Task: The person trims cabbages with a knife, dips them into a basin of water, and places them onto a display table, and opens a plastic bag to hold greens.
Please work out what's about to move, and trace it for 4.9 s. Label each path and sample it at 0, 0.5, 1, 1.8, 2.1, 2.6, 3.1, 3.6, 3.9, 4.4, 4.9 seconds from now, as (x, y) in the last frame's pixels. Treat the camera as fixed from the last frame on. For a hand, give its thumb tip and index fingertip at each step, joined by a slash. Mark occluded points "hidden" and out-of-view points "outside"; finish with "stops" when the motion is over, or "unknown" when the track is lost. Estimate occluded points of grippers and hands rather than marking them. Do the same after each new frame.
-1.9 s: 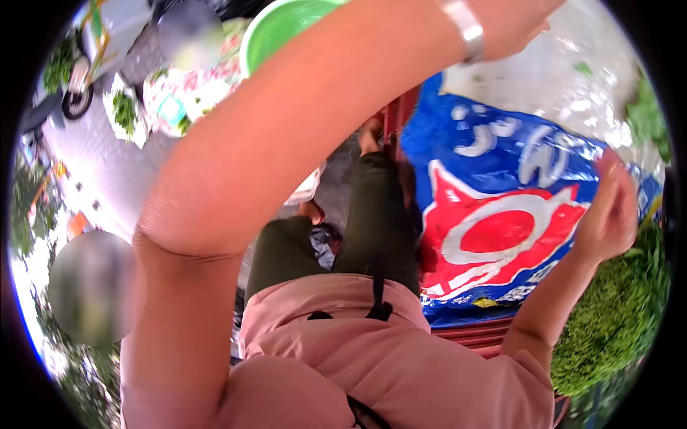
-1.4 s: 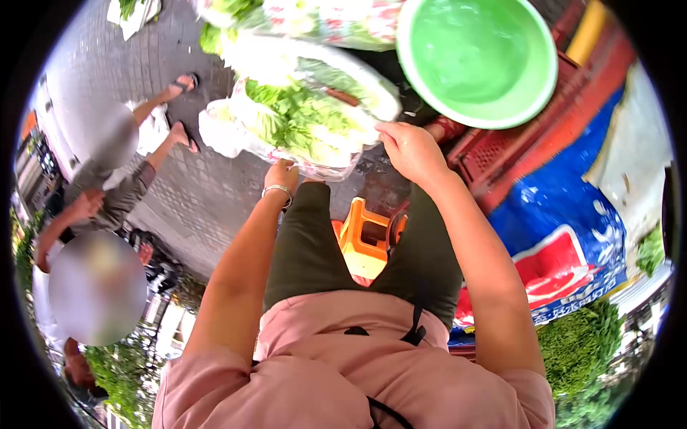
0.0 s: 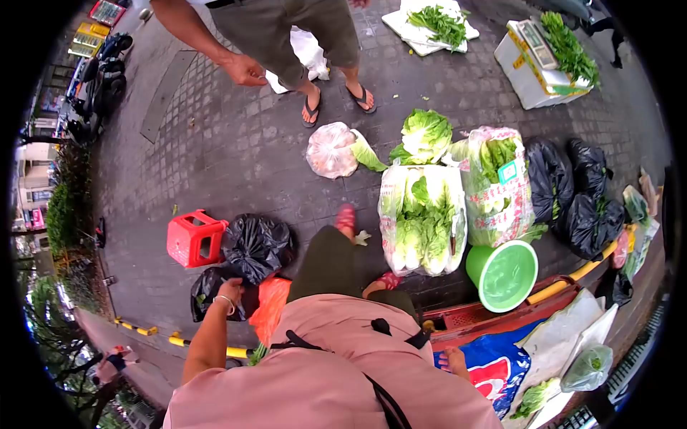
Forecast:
clear plastic bag: hidden hidden hidden hidden hidden (292, 26) (286, 25) (277, 22) (272, 33) (270, 34) outside
large white plastic bag of bags: (303, 56) (303, 56) (303, 56) (300, 60) (299, 63) (283, 51) (296, 45) stops
left hand: (237, 287)/(244, 281) (199, 270)/(197, 260) (181, 224)/(181, 223) (239, 55)/(241, 60) (269, 51)/(266, 53) (265, 34)/(265, 35) (273, 28)/(277, 30) (274, 21)/(276, 25) (273, 22)/(273, 26) (267, 22)/(268, 24) outside
right hand: (446, 347)/(443, 349) (402, 277)/(402, 284) (330, 162)/(336, 165) (264, 63)/(276, 64) (285, 43)/(287, 45) (303, 34)/(303, 37) (306, 27)/(305, 29) (286, 23)/(289, 27) (285, 36)/(288, 34) (267, 32)/(280, 33) outside

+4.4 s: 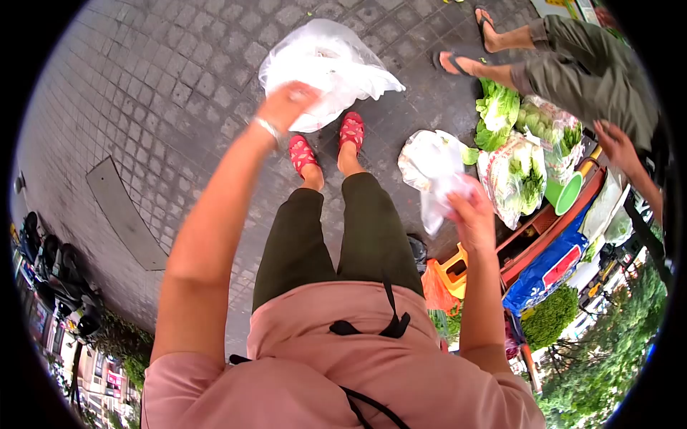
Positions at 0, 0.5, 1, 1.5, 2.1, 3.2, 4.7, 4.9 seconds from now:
clear plastic bag: (442, 184) (368, 262) (522, 309) (610, 183) (624, 156) (628, 178) (667, 197) hidden
left hand: (316, 97)/(300, 88) (336, 301)/(319, 281) (541, 322)/(553, 310) (594, 159)/(586, 113) unknown
right hand: (452, 196)/(459, 174) (461, 330)/(499, 301) (573, 318)/(576, 292) (644, 194)/(632, 201) (613, 186)/(609, 181) (626, 221)/(628, 217) (666, 213)/(667, 203) (666, 224)/(664, 214)

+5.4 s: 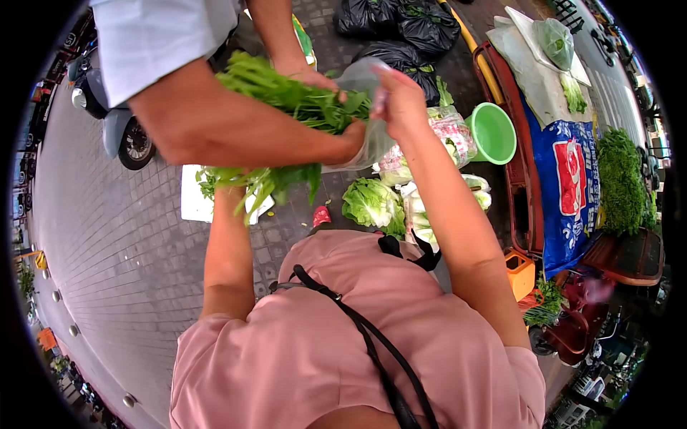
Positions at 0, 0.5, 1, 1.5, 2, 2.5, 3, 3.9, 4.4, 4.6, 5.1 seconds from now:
clear plastic bag: (363, 113) (364, 92) (268, 178) (248, 162) (347, 133) (373, 122) (459, 123) stops
bunch of water spinach: (295, 113) (291, 157) (300, 159) (278, 73) (259, 56) (263, 34) outside stops
left hand: (234, 122)/(243, 114) (235, 148)/(243, 132) (222, 137)/(229, 118) (188, 108)/(195, 100) (226, 103)/(227, 103) (249, 54)/(251, 51) (334, 103)/(335, 106) (419, 289)/(410, 290) (458, 273)/(453, 274) (458, 262)/(452, 264) (476, 226)/(474, 228)
right hand: (381, 80)/(374, 79) (373, 74)/(371, 84) (331, 58)/(331, 82) (313, 38)/(316, 33) (427, 282)/(430, 282) (396, 376)/(390, 377) (393, 366)/(388, 366) (521, 315)/(518, 315) (532, 264)/(531, 266) (517, 219)/(515, 217) (480, 186)/(479, 184)

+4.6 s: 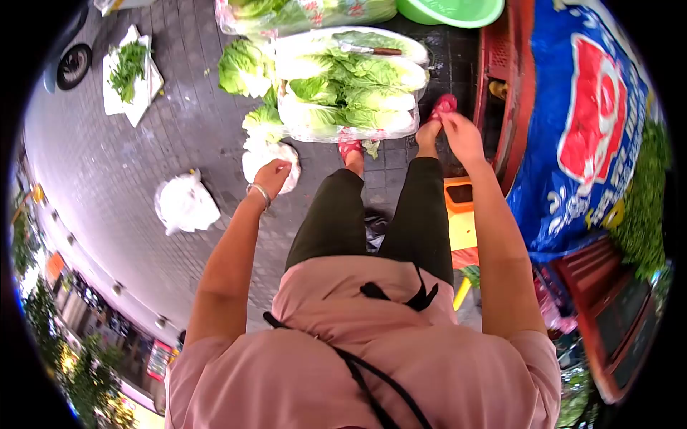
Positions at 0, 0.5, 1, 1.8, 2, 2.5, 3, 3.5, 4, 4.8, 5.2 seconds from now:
small knife with wooden handle: (370, 50) (372, 49) (416, 56) (419, 78) (405, 89) (391, 104) (268, 121) (231, 108) (267, 138) (266, 130) (313, 128)
napa cabbage: (376, 100) (376, 100) (379, 91) (378, 88) (369, 95) (352, 104) (228, 119) (239, 208) (234, 177) (261, 168) (268, 182)
outer cabbage leaf: hidden hidden hidden hidden hidden hidden hidden (181, 142) (183, 153) (187, 170) (187, 170)
left hand: (289, 167)/(288, 167) (372, 112)/(371, 116) (400, 82)/(398, 90) (399, 80)/(386, 98) (384, 93)/(375, 104) (338, 138)/(367, 121) (235, 167)/(243, 140) (236, 247)/(240, 207) (227, 236)/(235, 188) (255, 195)/(265, 170) (254, 208)/(259, 184)
right hand: (445, 122)/(444, 118) (395, 50)/(395, 47) (419, 72)/(417, 67) (421, 93)/(414, 87) (415, 107)/(403, 100) (372, 134)/(380, 126) (258, 177)/(252, 131) (232, 157)/(236, 125) (246, 211)/(252, 194) (248, 181)/(267, 166) (269, 174)/(276, 163)

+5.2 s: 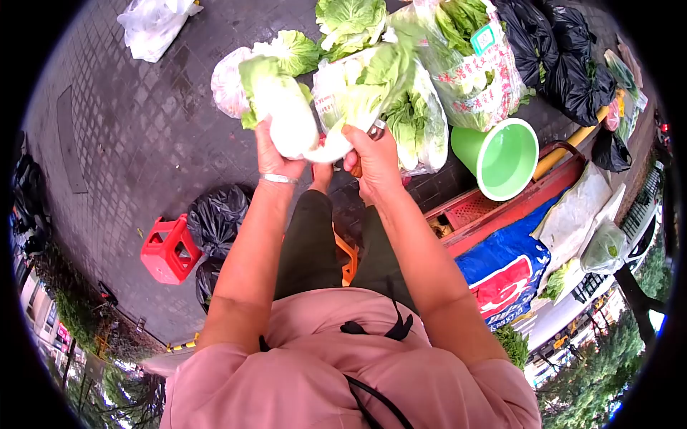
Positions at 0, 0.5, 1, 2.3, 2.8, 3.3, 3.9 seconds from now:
small knife with wooden handle: (376, 131) (349, 90) hidden (430, 117) (400, 150) stops
napa cabbage: (281, 107) (300, 117) (333, 171) (372, 146) (473, 191) (503, 165) (553, 179)
left hand: (263, 115)/(288, 103) (306, 143)/(304, 126) (346, 203)/(377, 149) (379, 150)/(368, 121) (444, 144)/(426, 147) (404, 186)/(396, 190) (529, 173)/(532, 161)
right hand: (348, 125)/(355, 124) (331, 108)/(337, 102) (370, 139)/(345, 154) (425, 127)/(433, 125) (488, 170)/(474, 162) (493, 144)/(502, 138) (547, 171)/(564, 175)

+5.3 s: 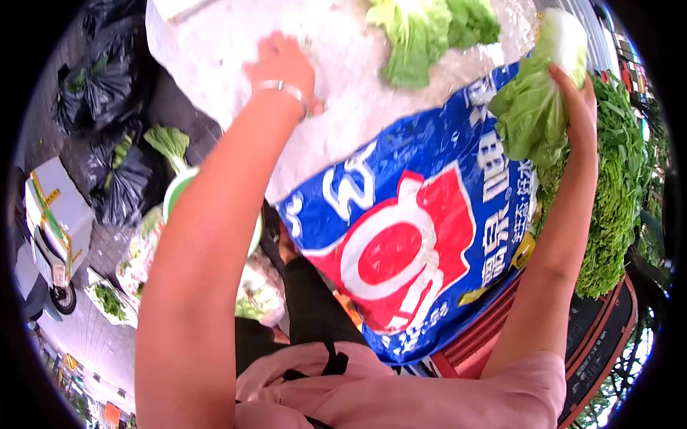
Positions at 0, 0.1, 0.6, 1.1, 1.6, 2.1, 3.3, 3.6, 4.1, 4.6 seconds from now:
small knife with wooden handle: (246, 297) (246, 297) (246, 297) (246, 297) (246, 297) (246, 297) (262, 271) (252, 269) (242, 254) (243, 271)
napa cabbage: (542, 88) (545, 53) outside outside (242, 144) hidden hidden hidden hidden hidden
napa cabbage: hidden hidden hidden hidden hidden (231, 299) (230, 304) (232, 292) (227, 285) (225, 300)
open plastic sack of cabbages: (260, 290) (260, 290) (260, 290) (260, 290) (260, 290) (223, 308) (239, 311) (235, 313) stops
left hand: (311, 108)/(288, 41) (311, 106)/(288, 38) (312, 105)/(288, 40) (312, 103)/(287, 39) (241, 206)/(216, 197) (249, 334)/(248, 330) (242, 297)/(243, 293) (246, 282)/(249, 278) (238, 275)/(244, 270) (238, 295)/(244, 287)
right hand: (550, 65)/(563, 69) (542, 32)/(561, 37) outside outside (251, 222)/(255, 221) (244, 298)/(245, 296) (256, 279)/(255, 265) (250, 281)/(248, 264) (247, 268)/(243, 261) (242, 278)/(244, 275)

